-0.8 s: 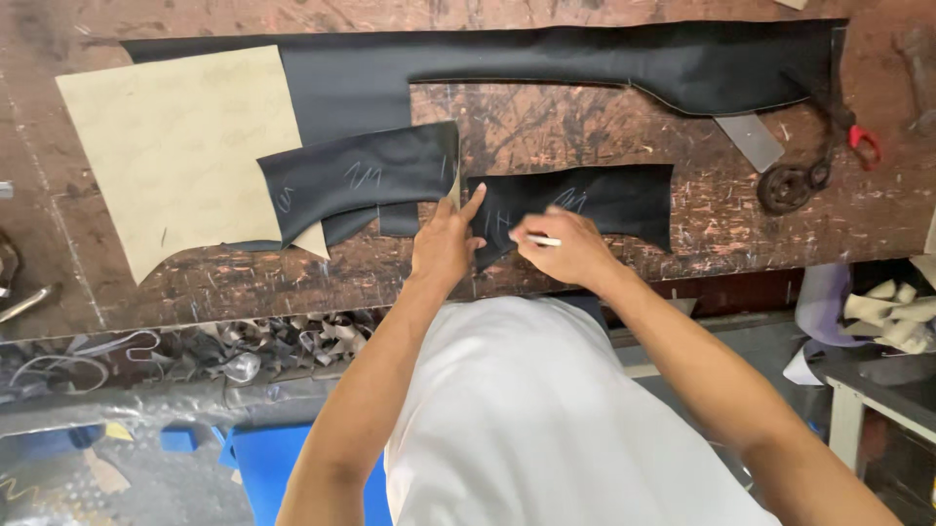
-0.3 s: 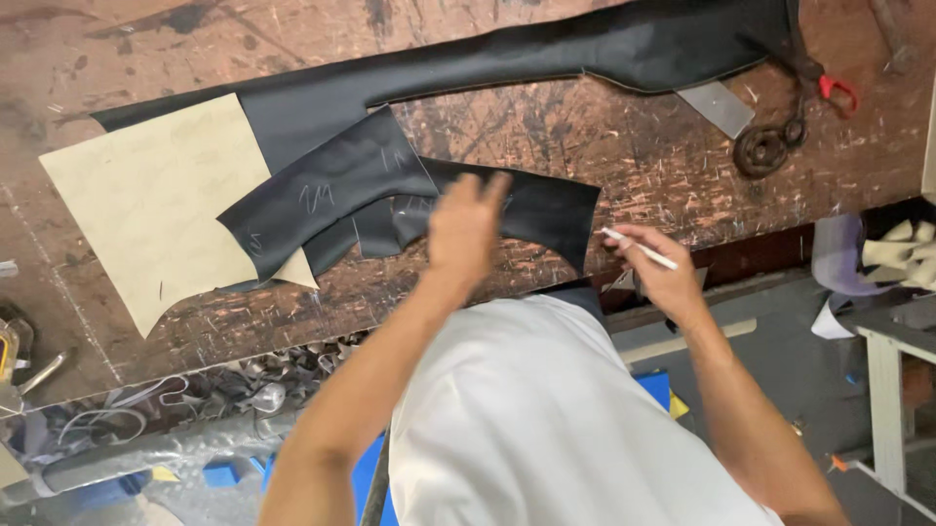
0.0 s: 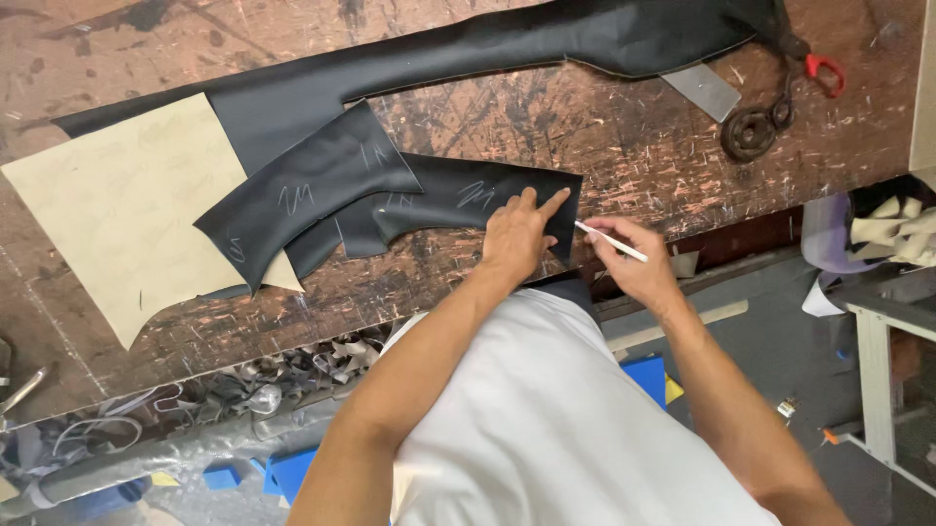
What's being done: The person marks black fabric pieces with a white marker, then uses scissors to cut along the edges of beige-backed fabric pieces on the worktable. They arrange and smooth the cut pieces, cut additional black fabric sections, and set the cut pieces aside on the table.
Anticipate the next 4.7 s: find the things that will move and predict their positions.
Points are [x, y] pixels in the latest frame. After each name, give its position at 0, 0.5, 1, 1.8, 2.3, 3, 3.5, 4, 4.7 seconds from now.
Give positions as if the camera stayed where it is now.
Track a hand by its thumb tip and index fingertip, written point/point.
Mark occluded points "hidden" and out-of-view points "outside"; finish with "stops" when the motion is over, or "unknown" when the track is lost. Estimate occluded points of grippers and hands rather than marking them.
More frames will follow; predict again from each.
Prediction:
white marker: [611, 241] [587, 244] [598, 222] [615, 215] [594, 203] [538, 209] [659, 226] outside outside
small marked black fabric piece: [475, 196] [475, 196] [475, 196] [475, 196] [486, 195] [441, 200] [624, 212] hidden hidden
small marked black fabric piece: [301, 194] [301, 194] [301, 194] [290, 200] [478, 196] [441, 199] [705, 228] hidden hidden
left hand: [553, 246]/[567, 189] [545, 246]/[564, 187] [547, 247]/[564, 188] [383, 153]/[358, 135] [475, 212]/[450, 169] [406, 209]/[374, 186] [630, 275]/[640, 243] [654, 263]/[656, 238] [656, 190]/[649, 160]
right hand: [594, 238]/[588, 222] [572, 252]/[559, 236] [581, 226]/[570, 212] [584, 207]/[585, 189] [561, 192]/[572, 172] [506, 227]/[513, 212] [632, 221]/[634, 208] outside outside

